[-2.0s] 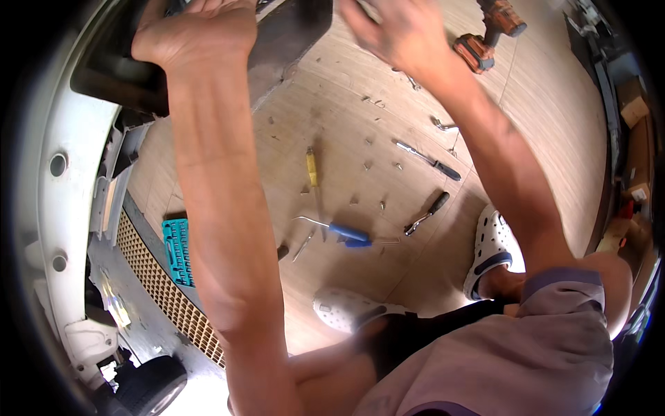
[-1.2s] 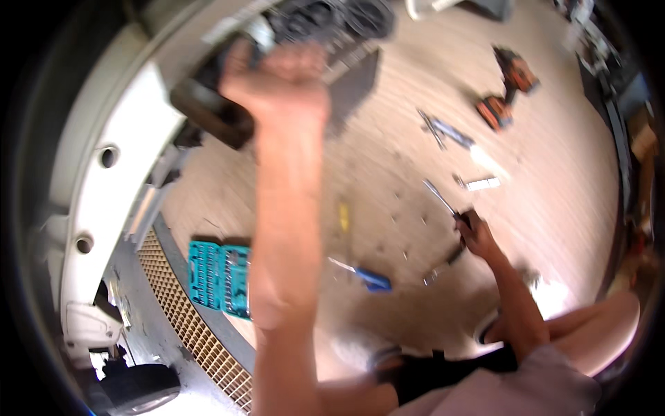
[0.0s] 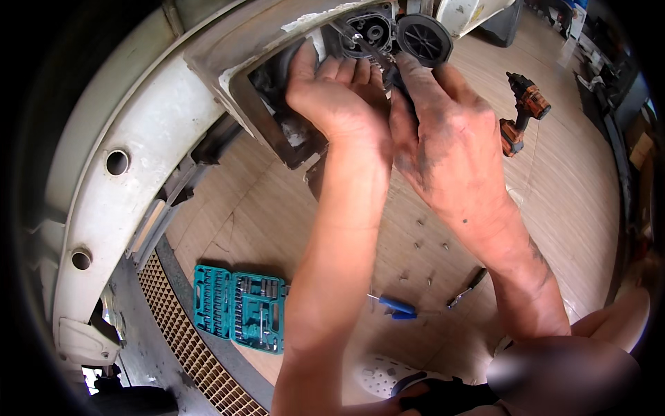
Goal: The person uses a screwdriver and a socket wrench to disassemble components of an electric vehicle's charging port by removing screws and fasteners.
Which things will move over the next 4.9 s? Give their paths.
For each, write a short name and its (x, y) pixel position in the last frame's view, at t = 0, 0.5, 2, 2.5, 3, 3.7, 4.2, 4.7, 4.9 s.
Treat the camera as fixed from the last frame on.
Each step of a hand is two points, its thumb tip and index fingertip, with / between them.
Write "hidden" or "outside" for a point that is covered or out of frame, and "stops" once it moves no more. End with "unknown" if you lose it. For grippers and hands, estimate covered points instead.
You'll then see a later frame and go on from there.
black-handled socket driver: (387, 67) (369, 84) (257, 65) (325, 58) (296, 57) (325, 65) (324, 71) (331, 51) (321, 57)
left hand: (303, 52)/(336, 46) (304, 42)/(340, 53) (323, 52)/(342, 64) (334, 53)/(353, 48) (336, 48)/(358, 49) (355, 35)/(372, 31) (353, 33)/(368, 32) (359, 35)/(366, 31) (358, 36)/(368, 32)
right hand: (410, 103)/(408, 59) (413, 44)/(388, 74) (371, 67)/(363, 72) (396, 52)/(387, 58) (378, 42)/(369, 48) (397, 74)/(404, 68) (389, 81)/(403, 77) (417, 53)/(407, 66) (393, 76)/(387, 74)

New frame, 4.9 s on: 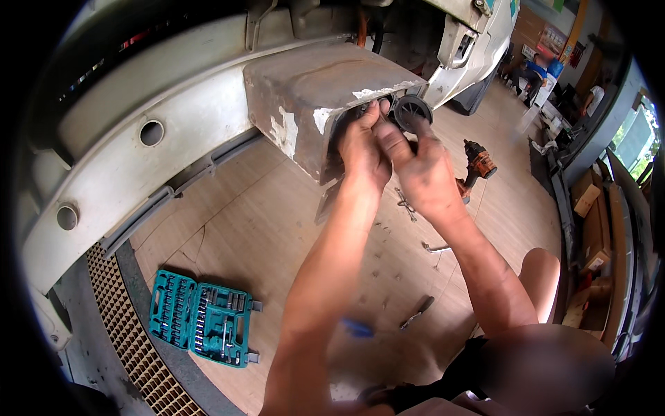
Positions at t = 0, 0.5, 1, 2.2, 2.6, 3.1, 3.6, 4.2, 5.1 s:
black-handled socket driver: (396, 127) (393, 128) (393, 130) (388, 128) (390, 131) (393, 131) (398, 171) (405, 266) (426, 260)
left hand: (371, 101)/(376, 98) (374, 101)/(378, 98) (371, 101)/(374, 98) (370, 101)/(375, 99) (366, 97)/(373, 95) (366, 97)/(380, 103) (337, 107)/(350, 100) (382, 156)/(385, 141) (338, 274)/(337, 268)
right hand: (394, 136)/(388, 134) (404, 127)/(394, 130) (389, 139)/(388, 139) (390, 135)/(400, 126) (392, 138)/(406, 114) (405, 126)/(392, 128) (416, 179)/(398, 190) (413, 274)/(405, 269) (425, 263)/(420, 267)

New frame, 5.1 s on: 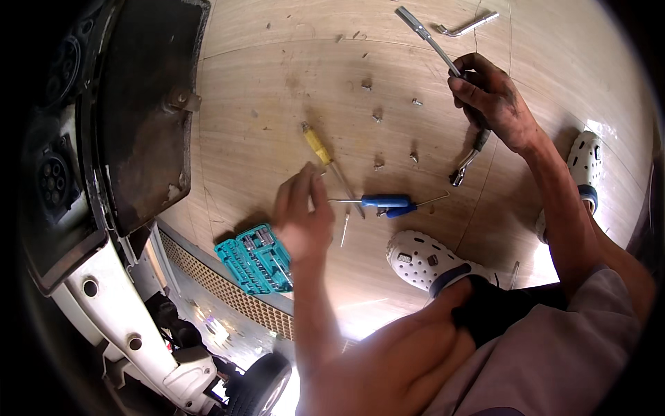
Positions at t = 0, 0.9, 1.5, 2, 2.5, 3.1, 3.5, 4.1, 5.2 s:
black-handled socket driver: (452, 67) (432, 128) (401, 141) (382, 153) (371, 169) (249, 106) (156, 104) (131, 79) (101, 32)
small metal bolt: (376, 116) (385, 117) (332, 107) (304, 114) (266, 129) (75, 78) (55, 92) hidden hidden
left hand: (307, 179)/(302, 169) (383, 125)/(376, 114) (314, 113)/(320, 103) (299, 122)/(307, 108) (279, 132)/(292, 126) (97, 91)/(113, 77) (46, 115)/(60, 88) (58, 84)/(66, 72) (108, 70)/(100, 38)
right hand: (451, 77)/(449, 82) (438, 137)/(446, 135) (418, 158)/(421, 147) (406, 174)/(411, 162) (395, 175)/(397, 187) (347, 153)/(281, 91) (230, 135)/(169, 73) (191, 111)/(142, 52) (135, 36)/(126, 37)

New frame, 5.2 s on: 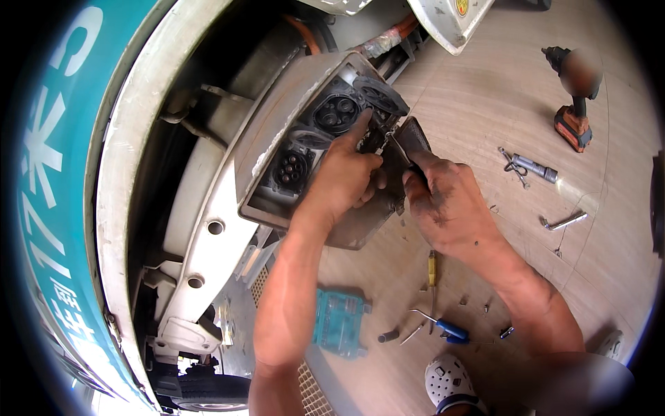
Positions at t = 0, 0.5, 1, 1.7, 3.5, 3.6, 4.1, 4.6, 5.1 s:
black-handled socket driver: (401, 151) (390, 152) (400, 166) (406, 156) (415, 149) (414, 148) (406, 151) stops
left hand: (379, 158)/(368, 118) (379, 153)/(365, 118) (385, 137)/(390, 163) (397, 128)/(397, 138) (406, 118)/(409, 123) (404, 118)/(407, 122) (386, 111)/(400, 122) stops
right hand: (419, 178)/(412, 169) (399, 174)/(392, 171) (407, 154)/(393, 172) (412, 166)/(416, 167) (436, 156)/(425, 174) (429, 162)/(429, 174) (422, 150)/(409, 163) (414, 167)/(415, 170) (413, 169)/(424, 169)

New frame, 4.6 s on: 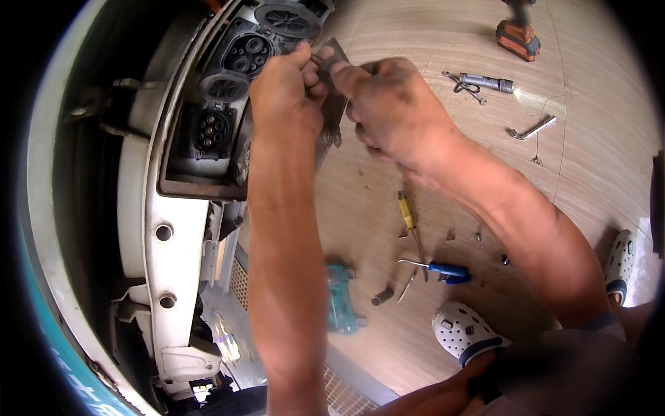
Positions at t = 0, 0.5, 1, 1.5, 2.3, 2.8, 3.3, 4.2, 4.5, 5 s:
left hand: (299, 43)/(319, 50) (303, 41)/(317, 48) (308, 47)/(311, 45) (315, 50)/(315, 52) (305, 40)/(305, 47) (314, 42)/(314, 48) (316, 46)/(317, 51) (319, 56)/(327, 59) (316, 49)/(319, 51) (321, 46)/(326, 47)
right hand: (343, 83)/(345, 89) (341, 84)/(356, 85) (360, 92)/(360, 77) (342, 64)/(335, 91) (342, 62)/(336, 69) (353, 74)/(353, 94) (336, 104)/(353, 81) (357, 42)/(356, 57) (354, 58)/(352, 82) (348, 62)/(338, 76)

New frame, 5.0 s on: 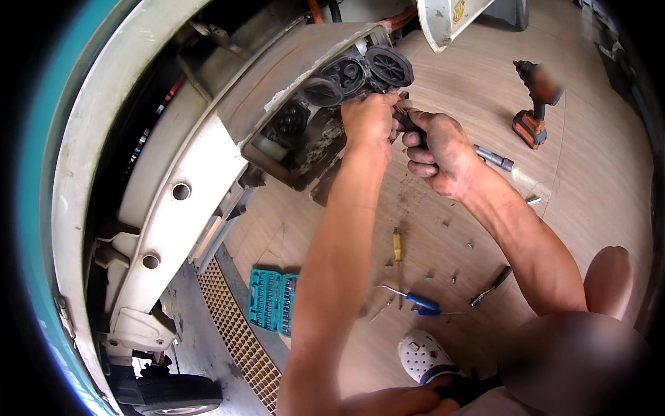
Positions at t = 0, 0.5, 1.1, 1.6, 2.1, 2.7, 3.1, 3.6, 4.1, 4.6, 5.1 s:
black-handled socket driver: (403, 119) (396, 112) (394, 121) (396, 118) (391, 123) (399, 119) (397, 112) (420, 120) (465, 152) (476, 185) (487, 208)
left hand: (398, 92)/(401, 95) (386, 94)/(385, 94) (375, 95)/(373, 98) (386, 96)/(381, 101) (382, 95)/(380, 101) (384, 97)/(382, 99) (368, 85)/(379, 88) (361, 77)/(362, 78) (358, 85)/(359, 80) stops
right hand: (415, 114)/(406, 123) (401, 129)/(400, 123) (399, 113)/(388, 127) (398, 118)/(398, 119) (397, 129)/(405, 131) (402, 119)/(395, 119) (410, 127)/(406, 118) (430, 146)/(428, 133) (479, 168)/(472, 159) (486, 195)/(482, 188) (493, 216)/(492, 212)

